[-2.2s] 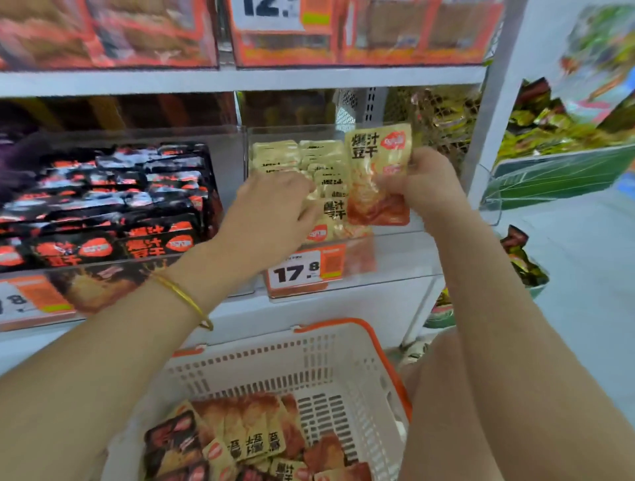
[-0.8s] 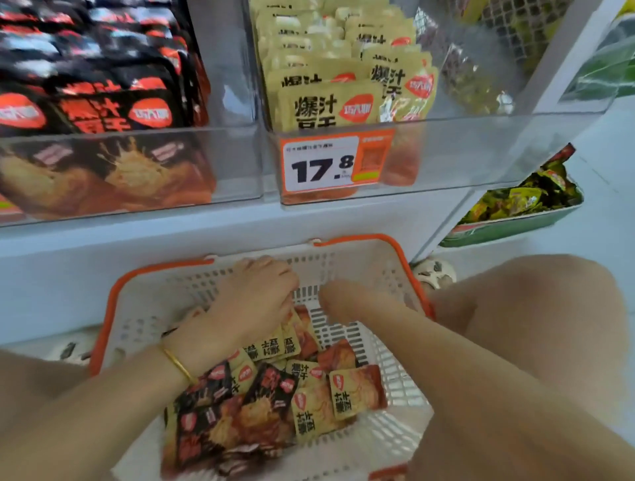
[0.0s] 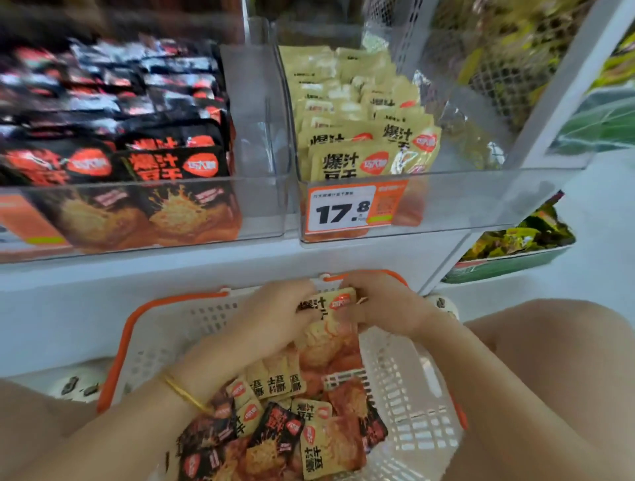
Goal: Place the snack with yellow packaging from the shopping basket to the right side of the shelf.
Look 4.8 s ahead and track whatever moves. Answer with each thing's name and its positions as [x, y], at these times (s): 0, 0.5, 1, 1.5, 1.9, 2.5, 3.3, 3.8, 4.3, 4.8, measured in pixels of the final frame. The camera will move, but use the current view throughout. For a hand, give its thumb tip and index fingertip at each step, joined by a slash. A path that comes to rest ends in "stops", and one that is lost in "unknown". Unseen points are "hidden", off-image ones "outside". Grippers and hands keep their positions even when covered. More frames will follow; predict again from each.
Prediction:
yellow tofu snack packet: [328, 330] [457, 104] [406, 165] [410, 168] [410, 168] [410, 168] hidden hidden hidden hidden
yellow tofu snack packet: hidden [291, 364] [291, 364] [291, 364] [274, 364] [356, 277] [412, 165] stops
yellow tofu snack packet: hidden hidden hidden hidden hidden [283, 368] [283, 368] [283, 368] [269, 369] [326, 304]
left hand: [322, 308]/[318, 305] [403, 131]/[401, 99] [388, 148]/[389, 133] [265, 321]/[274, 319] [245, 324]/[250, 325] [352, 267]/[343, 264] [398, 153]/[400, 136] [243, 316]/[248, 314] [253, 321]/[256, 322] [333, 324]/[333, 295]
right hand: [333, 315]/[337, 305] [454, 94]/[491, 61] [418, 153]/[451, 120] [308, 351]/[305, 347] [276, 380]/[285, 375] [373, 245]/[380, 236] [429, 155]/[455, 150] [298, 351]/[291, 342] [294, 371]/[285, 351] [337, 274]/[323, 306]

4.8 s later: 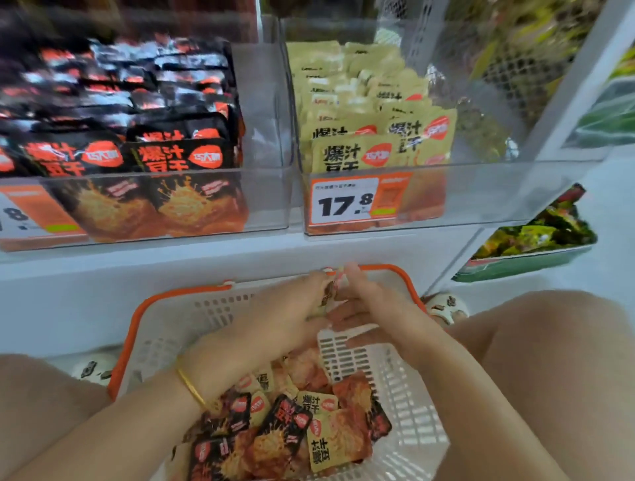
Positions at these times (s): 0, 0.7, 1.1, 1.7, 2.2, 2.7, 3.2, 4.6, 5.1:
yellow tofu snack packet: [329, 298] [448, 131] [433, 176] [433, 176] [433, 176] [433, 176] [433, 176] hidden hidden
yellow tofu snack packet: hidden [345, 348] [345, 348] [297, 359] [293, 355] [352, 295] [463, 113] [432, 180] [432, 180]
yellow tofu snack packet: hidden hidden hidden hidden hidden hidden [352, 361] [304, 373] [324, 344]
left hand: [336, 317]/[336, 288] [425, 99]/[407, 98] [413, 141]/[405, 126] [262, 318]/[265, 317] [260, 321]/[265, 318] [348, 273]/[343, 255] [460, 75]/[466, 56] [279, 328]/[286, 323] [317, 317]/[318, 308]
right hand: [341, 267]/[327, 299] [455, 130]/[475, 105] [478, 129]/[491, 123] [310, 369]/[312, 343] [303, 359]/[307, 359] [361, 296]/[354, 279] [456, 137]/[463, 119] [330, 399]/[324, 391] [336, 311]/[332, 314]

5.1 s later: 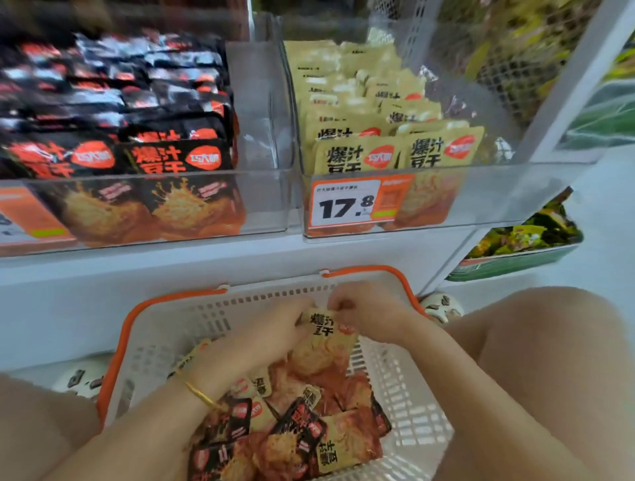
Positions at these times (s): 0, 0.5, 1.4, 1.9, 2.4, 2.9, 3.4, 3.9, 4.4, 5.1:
yellow tofu snack packet: [323, 347] [514, 78] [441, 171] [427, 175] stops
yellow tofu snack packet: hidden [309, 371] [309, 371] [309, 371] [309, 371] [296, 371] [291, 367] [285, 364] [469, 136] [410, 74]
left hand: [316, 320]/[317, 311] [487, 33]/[458, 47] [431, 136]/[423, 127] [421, 146]/[418, 122] [253, 347]/[250, 351] [255, 333]/[256, 338] [264, 342]/[266, 345] [280, 334]/[288, 315] [453, 123]/[443, 133] [418, 95]/[400, 61]
right hand: [335, 313]/[331, 317] [522, 47]/[550, 4] [472, 121]/[474, 91] [485, 105]/[479, 97] [314, 361]/[308, 355] [302, 393]/[321, 375] [284, 394]/[301, 388] [293, 342]/[292, 345] [463, 176]/[451, 160] [409, 103]/[414, 107]

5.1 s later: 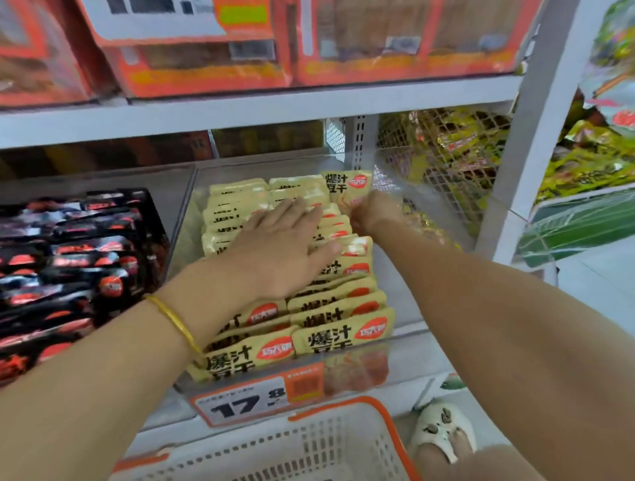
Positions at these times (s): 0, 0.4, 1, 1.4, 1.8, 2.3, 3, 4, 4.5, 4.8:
yellow tofu snack packet: outside outside outside outside outside outside [357, 197] [339, 208] stops
left hand: [338, 240]/[322, 199] [331, 227]/[322, 192] outside outside outside [297, 464]/outside [336, 252]/[323, 214] outside outside outside
right hand: [354, 219]/[359, 222] [357, 208]/[364, 207] outside outside outside outside [357, 218]/[373, 222] outside outside outside

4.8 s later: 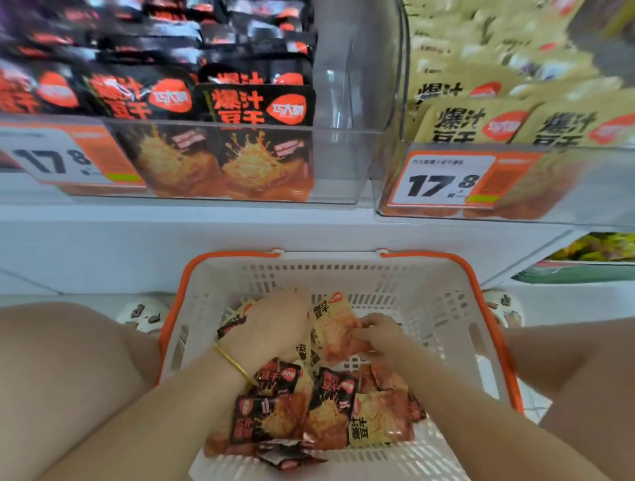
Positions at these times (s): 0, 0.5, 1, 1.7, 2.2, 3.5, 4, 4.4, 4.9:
yellow tofu snack packet: [335, 327] [520, 272] [578, 23] [554, 20] [561, 5] [561, 5] hidden hidden hidden
yellow tofu snack packet: hidden [331, 347] [331, 347] [331, 347] [331, 347] outside [540, 36] [530, 36] [557, 15]
left hand: [311, 311]/[306, 298] [509, 194]/[520, 185] [576, 50]/[545, 18] [585, 32]/outside [320, 309]/[318, 312] outside [570, 50]/[547, 8] [561, 51]/[545, 8] [460, 267]/[481, 257]
right hand: [352, 335]/[355, 330] [503, 302]/[487, 270] [558, 58]/[573, 50] [542, 58]/[573, 65] [358, 322]/[367, 328] outside [537, 61]/[536, 62] [525, 65]/[527, 77] [495, 232]/[495, 244]

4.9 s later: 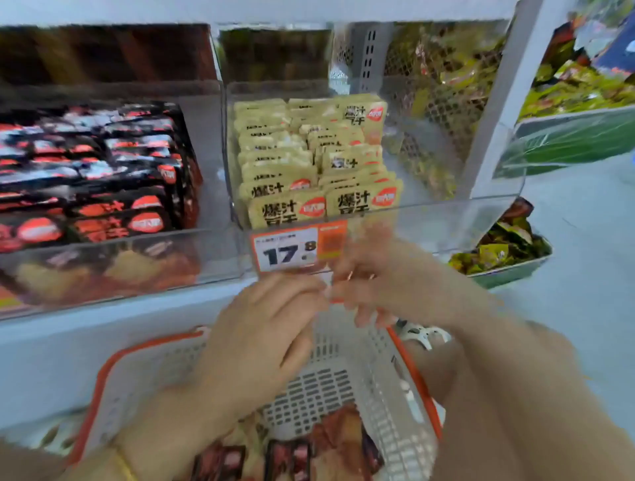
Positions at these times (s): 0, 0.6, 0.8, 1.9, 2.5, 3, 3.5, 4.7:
black tofu snack packet: [288, 461] outside [282, 443] [127, 227] [147, 239] stops
yellow tofu snack packet: [340, 464] [340, 464] [340, 464] [340, 464] [340, 464] outside [271, 395] [368, 124]
left hand: [306, 317]/[327, 303] [253, 387]/[260, 383] [256, 396]/[262, 374] [112, 188]/[102, 182] [145, 323]/[159, 306] [235, 388]/[240, 383] [270, 375]/[264, 367] [357, 137]/[353, 115]
right hand: [329, 283]/[335, 291] [293, 458]/[303, 454] [291, 418]/[295, 416] [128, 191]/[144, 171] [199, 285]/[187, 265] [329, 461]/[317, 451] [287, 376]/[297, 373] [366, 141]/[384, 130]

